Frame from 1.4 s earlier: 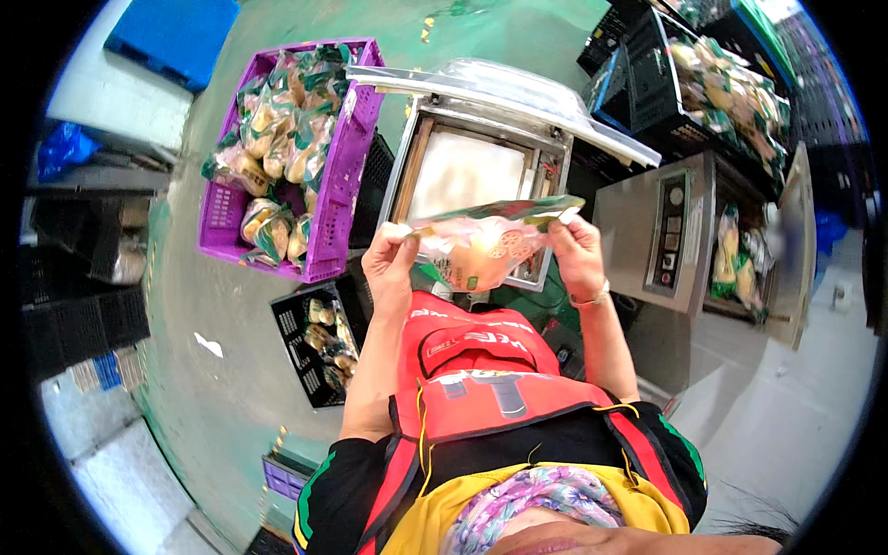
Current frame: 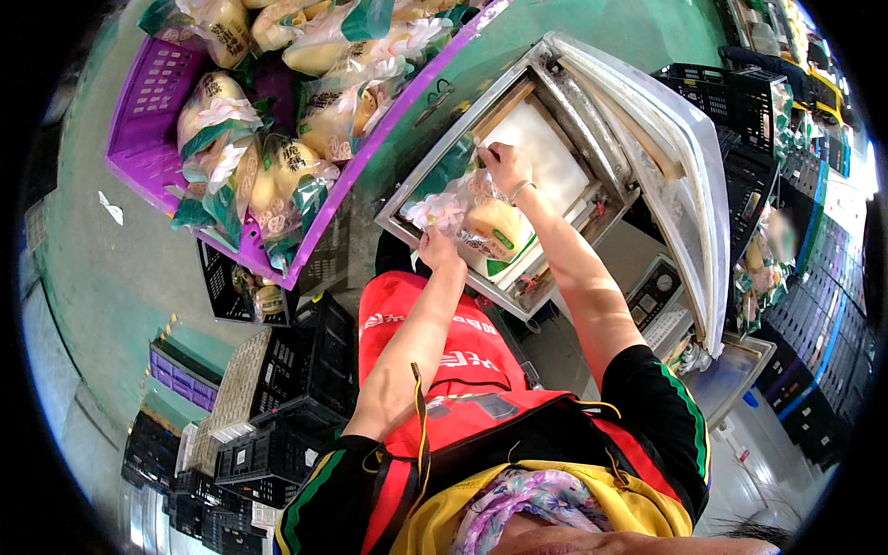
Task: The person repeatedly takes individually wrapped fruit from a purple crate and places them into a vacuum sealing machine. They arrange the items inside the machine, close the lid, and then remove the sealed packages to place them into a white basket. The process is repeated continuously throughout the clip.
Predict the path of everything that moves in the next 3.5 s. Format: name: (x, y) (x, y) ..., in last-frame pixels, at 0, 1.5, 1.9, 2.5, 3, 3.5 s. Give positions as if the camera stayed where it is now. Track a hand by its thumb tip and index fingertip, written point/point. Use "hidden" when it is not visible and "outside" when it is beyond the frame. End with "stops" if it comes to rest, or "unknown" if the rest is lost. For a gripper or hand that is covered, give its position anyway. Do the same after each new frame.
clear sealer lid with red stripe: (663, 160) (663, 160) (657, 177) (527, 182) (518, 181) (517, 182)
left hand: (428, 223)/(433, 219) (426, 219)/(433, 221) (424, 145)/(432, 127) (444, 218)/(458, 196) (433, 207)/(437, 199) (436, 206)/(440, 198)
right hand: (482, 151)/(487, 156) (513, 206)/(507, 188) (711, 287)/(716, 263) (538, 300)/(562, 280) (520, 295)/(544, 274) (521, 293)/(543, 273)

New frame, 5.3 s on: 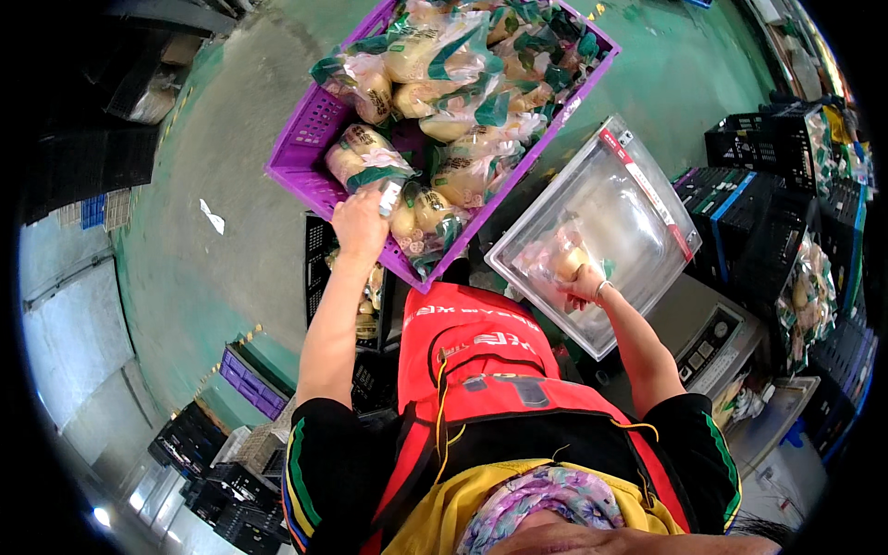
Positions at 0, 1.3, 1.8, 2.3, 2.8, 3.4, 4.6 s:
clear sealer lid with red stripe: (597, 236) (617, 225) stops
green and clear bag of lotus root: (393, 211) (597, 454) (622, 433) (615, 356) (607, 377) (585, 403) (614, 508)
left hand: (386, 210)/(376, 205) (586, 446)/(607, 450) (600, 445)/(628, 399) (594, 344)/(606, 315) (601, 357)/(613, 344) (592, 384)/(599, 375) (605, 526)/(630, 505)
right hand: (558, 286)/(570, 298) (605, 427)/(615, 420) (655, 437)/(656, 426) (600, 412)/(627, 381) (560, 417)/(540, 411) (532, 429)/(525, 426) (559, 501)/(591, 497)

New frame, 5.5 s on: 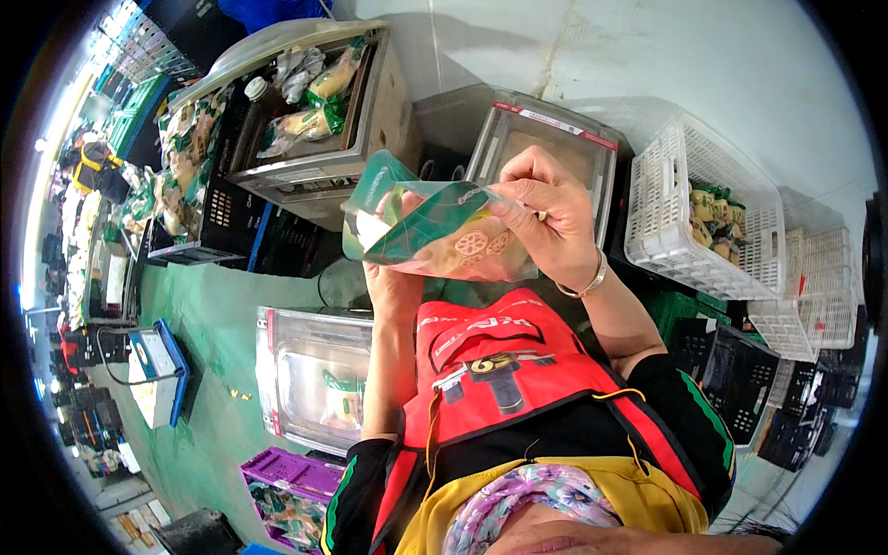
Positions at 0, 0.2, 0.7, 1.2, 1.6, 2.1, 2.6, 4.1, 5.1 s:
green and clear bag of lotus root: (444, 229) (441, 236) (455, 255) (471, 259) (469, 247) (477, 275) (473, 290) (479, 312) (557, 252)
left hand: (381, 228)/(388, 195) (396, 230)/(397, 202) (378, 243)/(391, 221) (401, 239)/(403, 230) (378, 226)/(397, 225) (417, 242)/(436, 250) (419, 280)/(432, 289) (441, 297)/(450, 307) (523, 238)/(528, 249)
right hand: (496, 206)/(488, 194) (499, 221)/(490, 207) (503, 249)/(502, 234) (527, 256)/(533, 251) (558, 234)/(537, 237) (548, 262)/(533, 263) (526, 284)/(512, 288) (550, 252)/(550, 241) (587, 227)/(596, 213)

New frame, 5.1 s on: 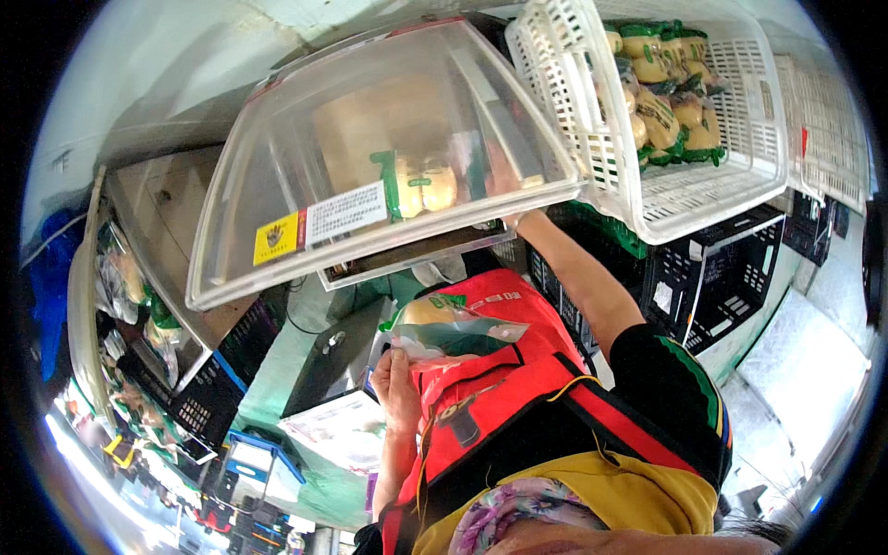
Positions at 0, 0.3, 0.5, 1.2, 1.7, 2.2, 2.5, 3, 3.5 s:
green and clear bag of lotus root: (447, 330) (419, 335) (387, 348) (300, 367) (393, 208) (395, 128) (401, 127) (414, 125) (409, 126)
green and clear bag of lotus root: (420, 185) (428, 186) (416, 200) (344, 243) (350, 232) stops
left hand: (398, 351)/(410, 363) (373, 363)/(383, 373) (343, 375)/(354, 382) (249, 374)/(267, 377) (329, 183)/(340, 188) (397, 74)/(394, 88) (419, 76)/(414, 86) stops
right hand: (484, 175)/(487, 146) (464, 153)/(456, 149) (448, 190)/(448, 178) (322, 228)/(327, 213) (442, 236)/(434, 219) (427, 149)/(417, 156) (446, 149)/(433, 147) (477, 177)/(496, 158) (451, 169)/(463, 145)

